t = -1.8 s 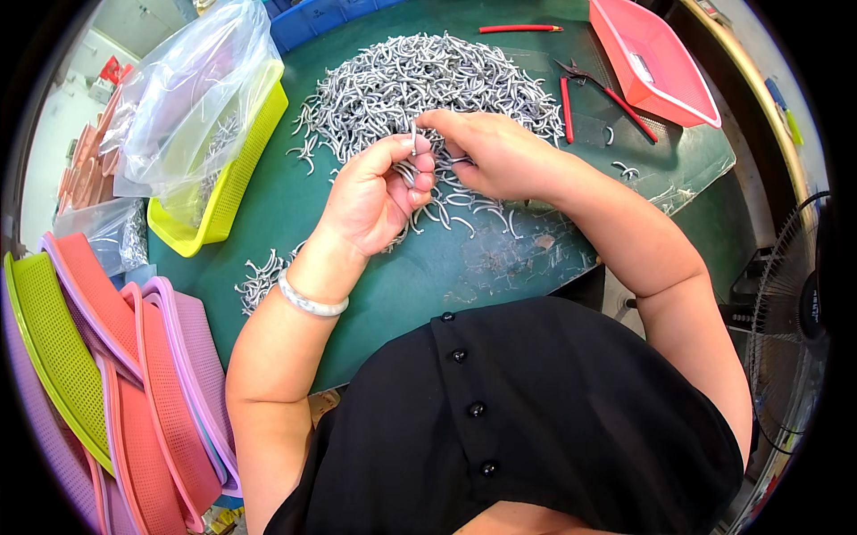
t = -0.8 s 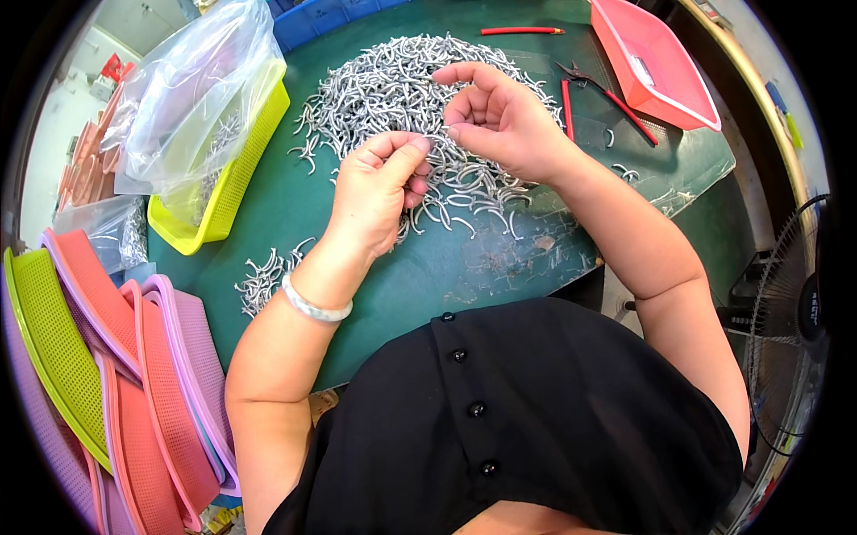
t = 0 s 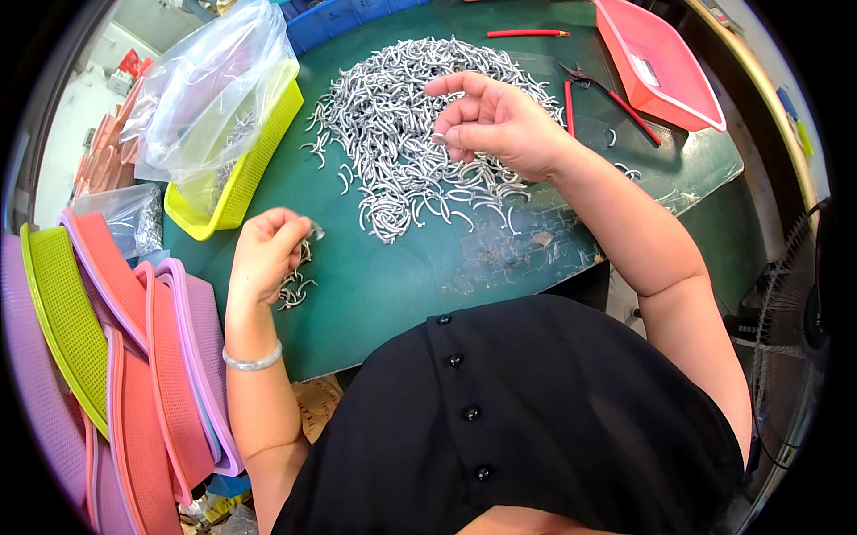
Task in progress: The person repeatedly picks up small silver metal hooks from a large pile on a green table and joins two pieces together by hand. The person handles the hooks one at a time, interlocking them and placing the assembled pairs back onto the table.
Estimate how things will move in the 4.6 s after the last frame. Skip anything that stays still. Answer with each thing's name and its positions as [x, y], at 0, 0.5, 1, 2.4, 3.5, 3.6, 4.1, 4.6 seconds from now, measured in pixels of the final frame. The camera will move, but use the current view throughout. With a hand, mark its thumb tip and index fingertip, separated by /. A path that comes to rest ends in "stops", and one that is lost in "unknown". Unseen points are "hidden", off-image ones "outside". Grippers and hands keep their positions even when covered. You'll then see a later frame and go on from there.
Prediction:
left hand: [306, 218]/[303, 235] [427, 159]/[427, 152] [435, 136]/[431, 138] [428, 142]/[427, 138] [433, 158]/[436, 146] [438, 160]/[442, 151] [450, 157]/[453, 157] [439, 147]/[441, 152]
right hand: [452, 139]/[429, 97] [449, 144]/[425, 99] [458, 133]/[436, 98] [469, 159]/[430, 114] [467, 148]/[430, 88] [463, 145]/[431, 87] [453, 144]/[426, 91] [486, 178]/[446, 147]

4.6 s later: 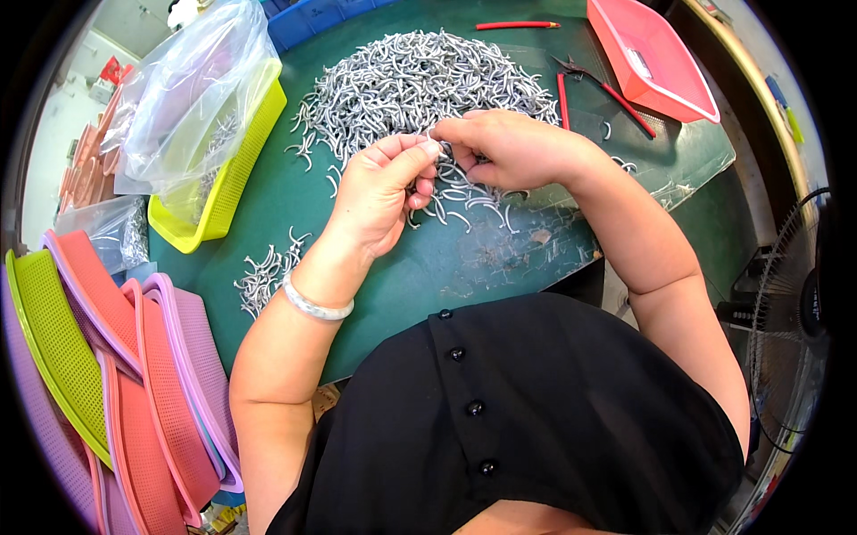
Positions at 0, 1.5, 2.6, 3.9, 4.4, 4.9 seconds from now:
left hand: [431, 146]/[434, 150] [420, 138]/[419, 135] [428, 142]/[425, 139] [426, 148]/[435, 143] stops
right hand: [480, 175]/[438, 145] [467, 165]/[423, 127] [454, 156]/[413, 94] [452, 133]/[423, 83] stops

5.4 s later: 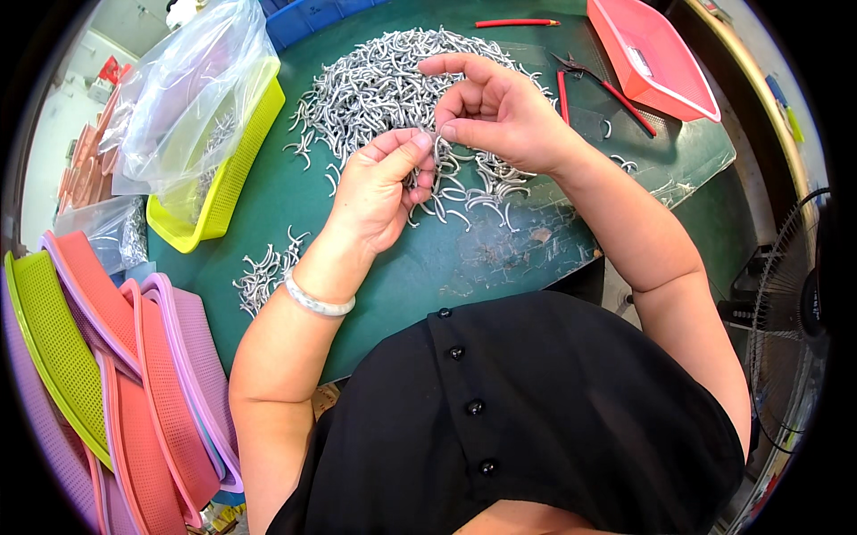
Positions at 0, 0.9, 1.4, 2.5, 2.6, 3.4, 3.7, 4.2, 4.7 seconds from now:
right hand: [447, 131]/[422, 75] [449, 122]/[427, 71] [468, 159]/[430, 133] [452, 134]/[422, 88] [452, 136]/[421, 89] [469, 143]/[431, 111] [455, 140]/[417, 98] [487, 155]/[451, 128] [483, 146]/[442, 120]

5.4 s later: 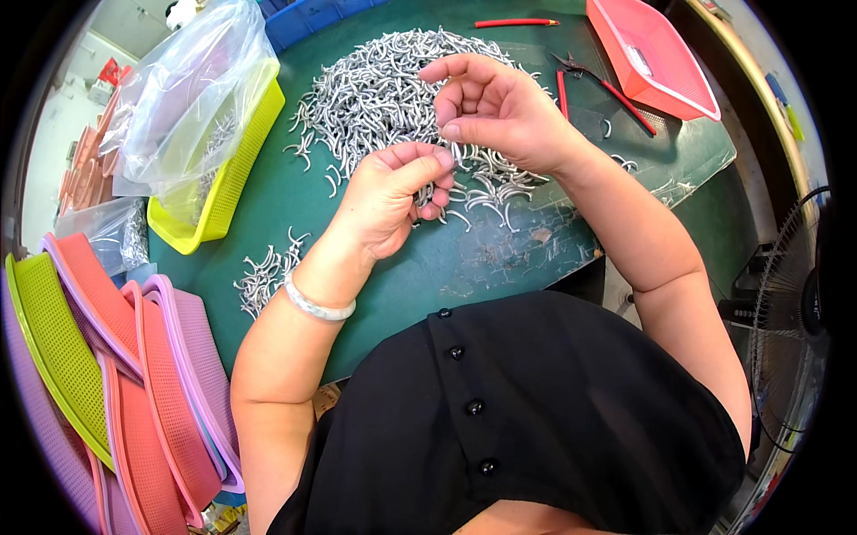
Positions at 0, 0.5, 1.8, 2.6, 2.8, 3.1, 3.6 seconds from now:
bunch of silver metal hooks: [423, 194] [408, 180] [420, 182] [419, 178] [423, 179] [420, 178] [427, 191]
small silver metal hook: hidden hidden [460, 136] [457, 142] [455, 145] [454, 147] [450, 157]
left hand: [445, 156]/[450, 163] [426, 141]/[432, 143] [429, 146]/[436, 147] [417, 149]/[435, 144] [423, 144]/[445, 150] [420, 141]/[444, 147] [441, 154]/[455, 165]
right hand: [451, 131]/[424, 81] [454, 126]/[426, 75] [465, 115]/[435, 59] [459, 120]/[430, 66] [458, 124]/[429, 70] [456, 126]/[428, 71] [453, 131]/[423, 77]

